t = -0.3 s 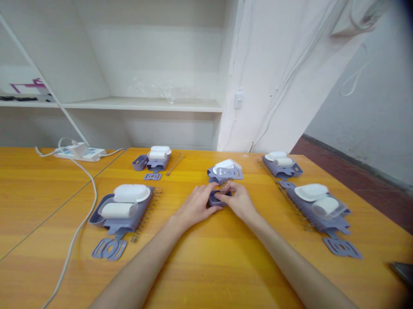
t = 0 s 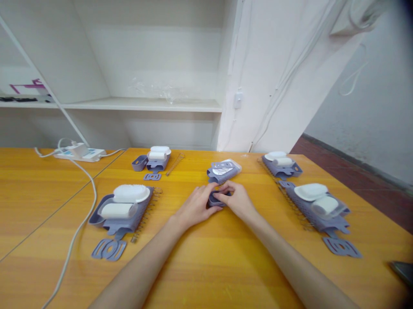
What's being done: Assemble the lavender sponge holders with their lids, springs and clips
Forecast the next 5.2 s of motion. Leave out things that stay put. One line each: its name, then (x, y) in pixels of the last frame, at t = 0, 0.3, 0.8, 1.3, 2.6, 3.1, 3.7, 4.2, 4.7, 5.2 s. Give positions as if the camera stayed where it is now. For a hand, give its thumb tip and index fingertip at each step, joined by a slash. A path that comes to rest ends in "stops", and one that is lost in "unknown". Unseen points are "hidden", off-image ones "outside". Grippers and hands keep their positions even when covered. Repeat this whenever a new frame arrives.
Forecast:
lavender holder body with white oval top: (223, 173) (223, 173) (223, 173) (223, 173) (217, 171) (215, 174) (214, 176) (219, 187) (224, 180) (229, 177)
lavender oval end cap: (217, 198) (217, 196) (215, 196) (215, 196) (193, 185) (194, 187) (193, 187) (194, 191) (179, 177) (177, 177)
lavender slotted clip plate: (223, 167) (229, 178) (226, 179) (223, 174) (223, 172) (229, 176) (227, 182) (226, 203) (209, 163) (205, 158)
metal coil spring: (221, 185) (222, 188) (221, 189) (219, 186) (205, 178) (208, 182) (208, 187) (208, 195) (195, 170) (194, 166)
left hand: (220, 209)/(219, 186) (219, 206)/(218, 184) (218, 205)/(217, 183) (219, 206)/(216, 182) (190, 172)/(198, 177) (194, 174)/(200, 175) (194, 176)/(199, 173) (197, 178)/(203, 175) (180, 167)/(178, 170) (177, 168)/(174, 170)
right hand: (216, 194)/(219, 192) (217, 192)/(216, 189) (216, 191)/(216, 190) (214, 191)/(213, 190) (221, 194)/(219, 178) (229, 189)/(226, 183) (222, 190)/(223, 174) (229, 184)/(235, 169) (225, 193)/(233, 172) (231, 188)/(244, 166)

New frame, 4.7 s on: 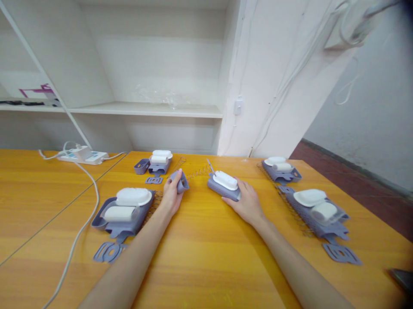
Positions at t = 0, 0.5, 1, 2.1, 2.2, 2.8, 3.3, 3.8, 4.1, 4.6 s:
lavender holder body with white oval top: (225, 185) (230, 182) (229, 184) (216, 192) (216, 192) (216, 194) (216, 190) stops
lavender oval end cap: (181, 181) (179, 181) (178, 180) (193, 185) (193, 184) (196, 186) stops
left hand: (182, 171)/(180, 174) (179, 172)/(176, 174) (180, 172)/(176, 173) (193, 177)/(194, 175) (197, 180)/(194, 174) (204, 189)/(196, 172) (212, 199)/(197, 171) (210, 196)/(196, 173) (211, 196)/(199, 176) (211, 197)/(200, 176)
right hand: (225, 197)/(234, 177) (232, 193)/(245, 172) (231, 196)/(241, 174) (223, 204)/(224, 182) (223, 204)/(224, 182) (223, 205)/(223, 185) (223, 204)/(225, 182) stops

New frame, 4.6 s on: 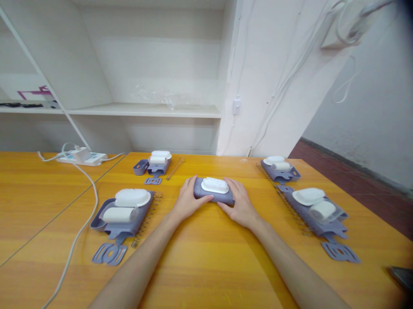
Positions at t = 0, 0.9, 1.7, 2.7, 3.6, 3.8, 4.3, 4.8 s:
lavender holder body with white oval top: (214, 190) (215, 187) (213, 180) (217, 169) (217, 163) stops
left hand: (210, 197)/(199, 176) (207, 190)/(199, 178) (212, 199)/(208, 193) (204, 194)/(205, 187) (205, 193)/(205, 187) (204, 191)/(203, 190) (205, 194)/(201, 197) (205, 194)/(201, 197)
right hand: (222, 202)/(224, 179) (230, 195)/(230, 177) (223, 198)/(223, 184) (216, 195)/(215, 180) (217, 185)/(220, 173) (226, 188)/(227, 188) (227, 195)/(230, 202) (227, 196)/(230, 202)

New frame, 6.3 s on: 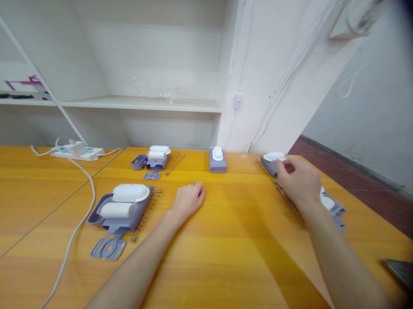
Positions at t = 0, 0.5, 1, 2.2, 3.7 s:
white oval lid: (308, 190) (308, 190) (298, 185) (304, 184) (213, 191)
white cylindrical roller: (327, 203) hidden hidden hidden (225, 185)
left hand: (204, 190)/(200, 192) (204, 190)/(200, 192) (204, 190)/(200, 192) (204, 190)/(200, 192) (207, 194)/(209, 188)
right hand: (278, 161)/(280, 168) (287, 182)/(301, 179) (284, 180)/(299, 180) (299, 183)/(306, 186) (217, 193)/(216, 185)

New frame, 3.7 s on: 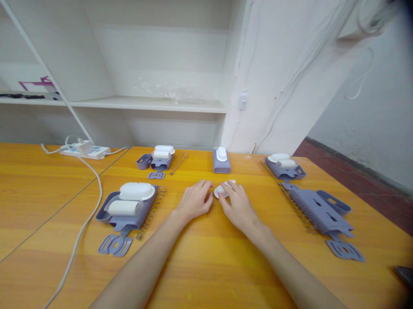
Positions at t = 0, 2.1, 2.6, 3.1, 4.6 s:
white oval lid: (220, 191) (175, 194) (173, 196) (180, 197) (183, 190)
lavender holder body with keyhole slots: (321, 212) (320, 214) (321, 205) (321, 195) (239, 192)
left hand: (211, 194)/(213, 188) (205, 191)/(205, 190) (207, 187)/(198, 183) (214, 192)/(207, 187) (219, 196)/(212, 179)
right hand: (221, 193)/(220, 185) (299, 195)/(306, 189) unknown

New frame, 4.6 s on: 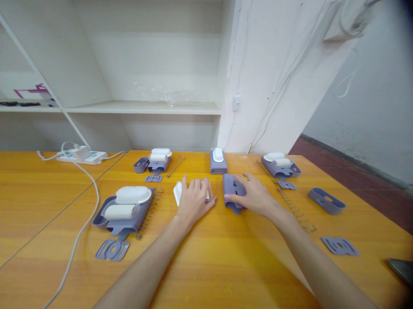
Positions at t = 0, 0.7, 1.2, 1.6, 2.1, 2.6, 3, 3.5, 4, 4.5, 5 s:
white cylindrical roller: hidden (213, 182) (215, 183) (216, 196) (244, 182) (246, 184) (247, 184) (241, 188) (241, 187) (239, 188) (236, 185)
lavender holder body with keyhole slots: (234, 191) (234, 190) (234, 190) (234, 190) (234, 190) (234, 190) (231, 199) (223, 195) (221, 193) (220, 190) (218, 188)
left hand: (215, 196)/(208, 179) (210, 197)/(220, 189) (209, 195)/(217, 187) (207, 192)/(214, 181) (213, 192)/(206, 184) (223, 204)/(218, 186) (235, 231)/(225, 204) (216, 201)/(218, 193) (226, 208)/(217, 186) (225, 205)/(217, 182) (223, 202)/(215, 177)
right hand: (228, 195)/(234, 176) (218, 190)/(214, 183) (222, 187)/(216, 183) (222, 188)/(217, 186) (253, 167)/(245, 165) (253, 172)/(241, 176) (248, 175)/(246, 177) (240, 179)/(236, 182) (241, 178)/(242, 179) (238, 180)/(236, 182) (226, 192)/(233, 176)

